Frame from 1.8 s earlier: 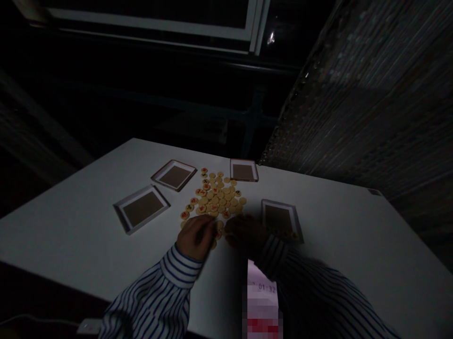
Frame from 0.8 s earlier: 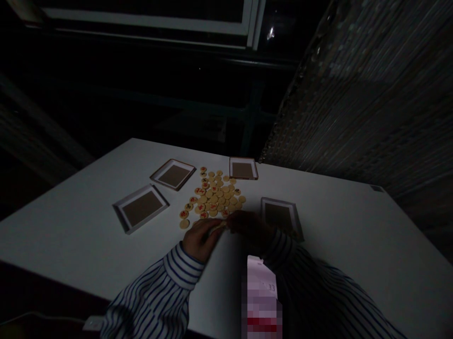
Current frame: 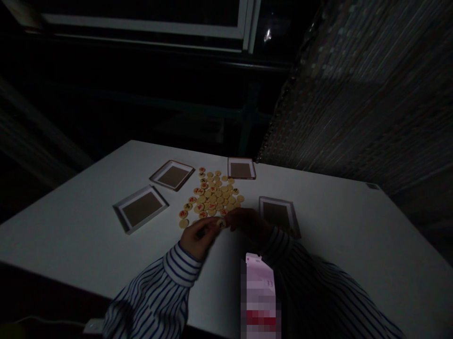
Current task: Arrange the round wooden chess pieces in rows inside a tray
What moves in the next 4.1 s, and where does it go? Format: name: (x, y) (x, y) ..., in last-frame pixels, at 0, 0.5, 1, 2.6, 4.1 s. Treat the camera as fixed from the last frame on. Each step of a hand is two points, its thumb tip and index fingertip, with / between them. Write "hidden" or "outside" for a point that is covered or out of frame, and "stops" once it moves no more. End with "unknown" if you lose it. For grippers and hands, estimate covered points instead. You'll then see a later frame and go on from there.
round wooden chess piece with dark character: (221, 222) (215, 217) (234, 213) (261, 206) hidden
left hand: (220, 227)/(219, 220) (215, 220)/(213, 212) (232, 216)/(229, 209) (263, 208)/(261, 205) (258, 217)/(260, 210)
right hand: (227, 219)/(226, 224) (238, 215)/(234, 215) (265, 208)/(260, 205) (269, 214)/(262, 207) (266, 217)/(267, 216)

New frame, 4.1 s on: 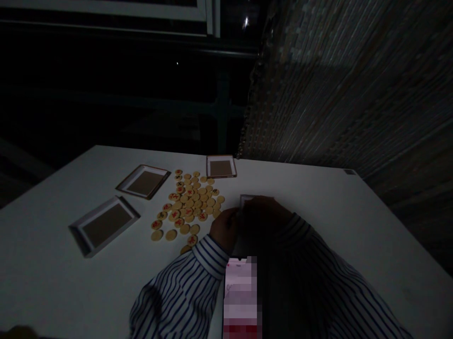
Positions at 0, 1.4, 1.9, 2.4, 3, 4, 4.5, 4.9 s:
left hand: (238, 217)/(241, 210) (239, 219)/(242, 211) (240, 218)/(241, 212) (239, 218)/(241, 212) (238, 216)/(239, 209) (192, 209)/(193, 206) (141, 207)/(143, 205) (146, 206)/(147, 204)

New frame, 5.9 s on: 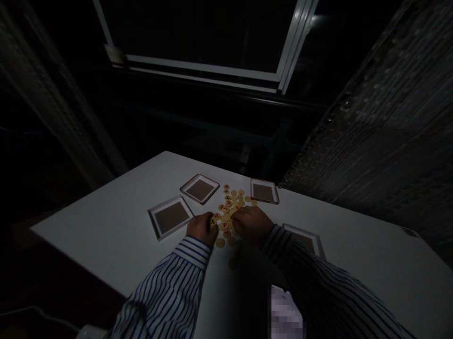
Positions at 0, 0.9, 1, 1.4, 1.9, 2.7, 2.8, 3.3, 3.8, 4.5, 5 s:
round wooden chess piece with dark character: (213, 221) (214, 219) (214, 218) (214, 216) (223, 217) (258, 228) (262, 230) (283, 237) (302, 240) (299, 241) (297, 241)
left hand: (215, 225)/(212, 214) (216, 221)/(213, 213) (216, 220)/(214, 212) (216, 218)/(212, 210) (226, 221)/(221, 211) (263, 232)/(259, 219) (267, 234)/(264, 222) (291, 245)/(285, 233) (303, 238)/(300, 234) (299, 237)/(300, 235) (298, 238)/(297, 235)
right hand: (235, 222)/(234, 222) (234, 225)/(232, 222) (235, 224)/(233, 222) (244, 223)/(242, 220) (265, 225)/(259, 219) (291, 231)/(284, 223) (293, 233)/(286, 224) (307, 239)/(299, 231) (318, 244)/(310, 242) (301, 246)/(297, 240) (300, 246)/(297, 241)

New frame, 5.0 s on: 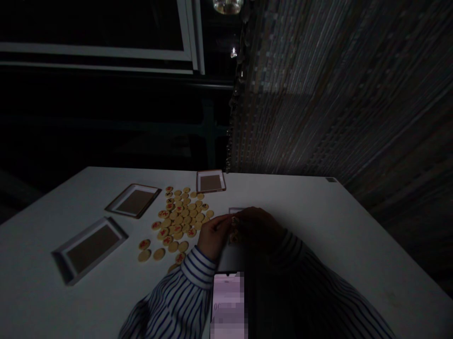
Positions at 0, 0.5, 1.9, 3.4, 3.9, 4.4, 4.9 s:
left hand: (232, 220)/(234, 216) (226, 225)/(228, 218) (226, 229)/(230, 222) (226, 229)/(230, 222) (211, 233)/(213, 223) (162, 246)/(164, 242) (174, 274)/(173, 259)
right hand: (237, 226)/(236, 222) (242, 233)/(246, 228) (242, 235)/(239, 228) (242, 233)/(243, 229) (242, 227)/(243, 225) (230, 224)/(227, 219) (197, 236)/(196, 231)

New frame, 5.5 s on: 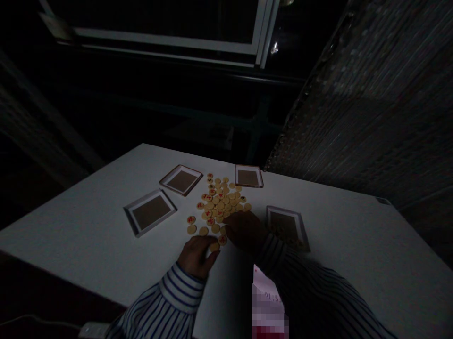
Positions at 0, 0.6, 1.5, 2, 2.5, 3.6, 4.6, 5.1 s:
round wooden chess piece with red character: (214, 247) (210, 223) (211, 209) (204, 207) (199, 206) (187, 207) stops
left hand: (216, 251)/(217, 242) (210, 227)/(210, 222) (211, 212)/(211, 207) (203, 211)/(204, 208) (196, 210)/(198, 206) (188, 206)/(189, 206) (204, 212)/(209, 209) (209, 215)/(213, 212)
right hand: (227, 227)/(225, 224) (226, 227)/(222, 223) (233, 229)/(232, 226) (238, 235)/(238, 234) (224, 220)/(222, 215) (206, 217)/(207, 214) (228, 227)/(231, 225) (226, 235)/(225, 232)

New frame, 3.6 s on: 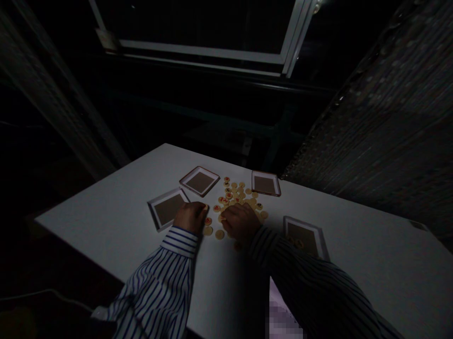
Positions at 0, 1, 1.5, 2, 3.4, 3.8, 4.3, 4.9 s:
round wooden chess piece with red character: hidden hidden hidden (235, 223) (242, 226) (242, 224) (244, 229) hidden
left hand: (206, 208)/(206, 207) (223, 216)/(227, 213) (226, 219)/(230, 216) (230, 222)/(234, 218) (242, 232)/(242, 222) (240, 230)/(241, 222) (231, 226)/(232, 221) (229, 238)/(232, 227)
right hand: (224, 221)/(224, 218) (245, 233)/(247, 232) (242, 241)/(240, 238) unknown

